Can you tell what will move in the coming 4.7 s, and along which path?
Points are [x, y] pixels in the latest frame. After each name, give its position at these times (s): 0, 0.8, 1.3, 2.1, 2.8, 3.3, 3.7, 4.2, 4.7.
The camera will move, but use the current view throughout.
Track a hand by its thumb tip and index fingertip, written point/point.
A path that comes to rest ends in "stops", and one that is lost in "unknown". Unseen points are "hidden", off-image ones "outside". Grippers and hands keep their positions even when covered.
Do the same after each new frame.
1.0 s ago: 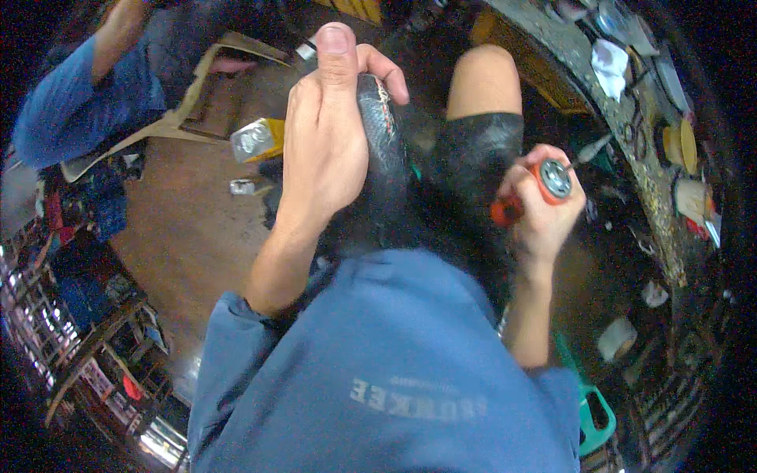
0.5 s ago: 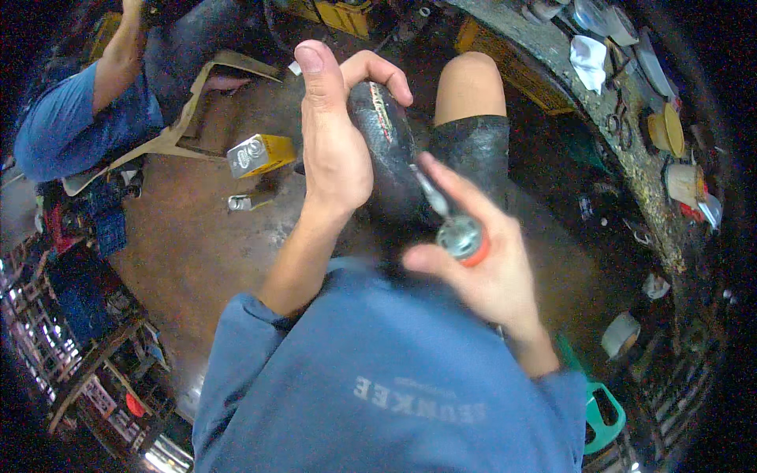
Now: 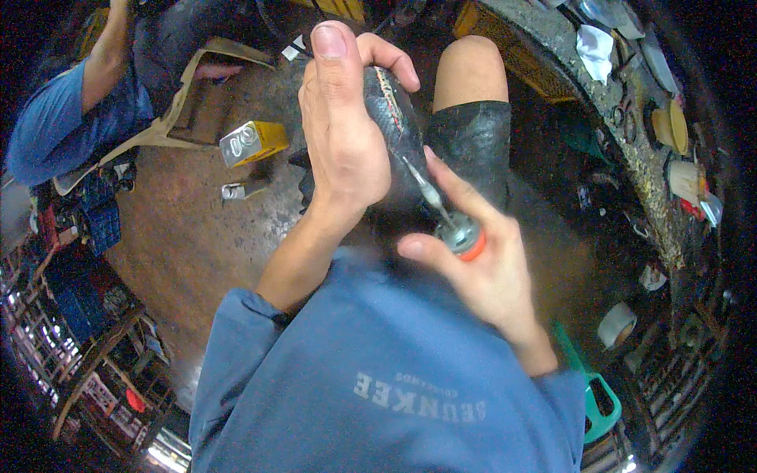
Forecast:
black shoe: [397, 151] [406, 150] [386, 135] [377, 197] stops
red glue bottle with long thin nozzle: [461, 236] [456, 234] [499, 213] [483, 186] [485, 195] [485, 196] [479, 198] stops
left hand: [301, 33]/[407, 85] [291, 46]/[399, 80] outside/[393, 72] [423, 88]/[425, 152] [421, 93]/[421, 165] [419, 93]/[418, 165] [420, 92]/[418, 163] [418, 90]/[418, 164] [415, 86]/[420, 156]
right hand: [399, 250]/[424, 161] [392, 248]/[430, 156] [437, 220]/[457, 161] [442, 186]/[481, 183] [444, 193]/[483, 189] [443, 195]/[481, 188] [437, 198]/[477, 192] stops

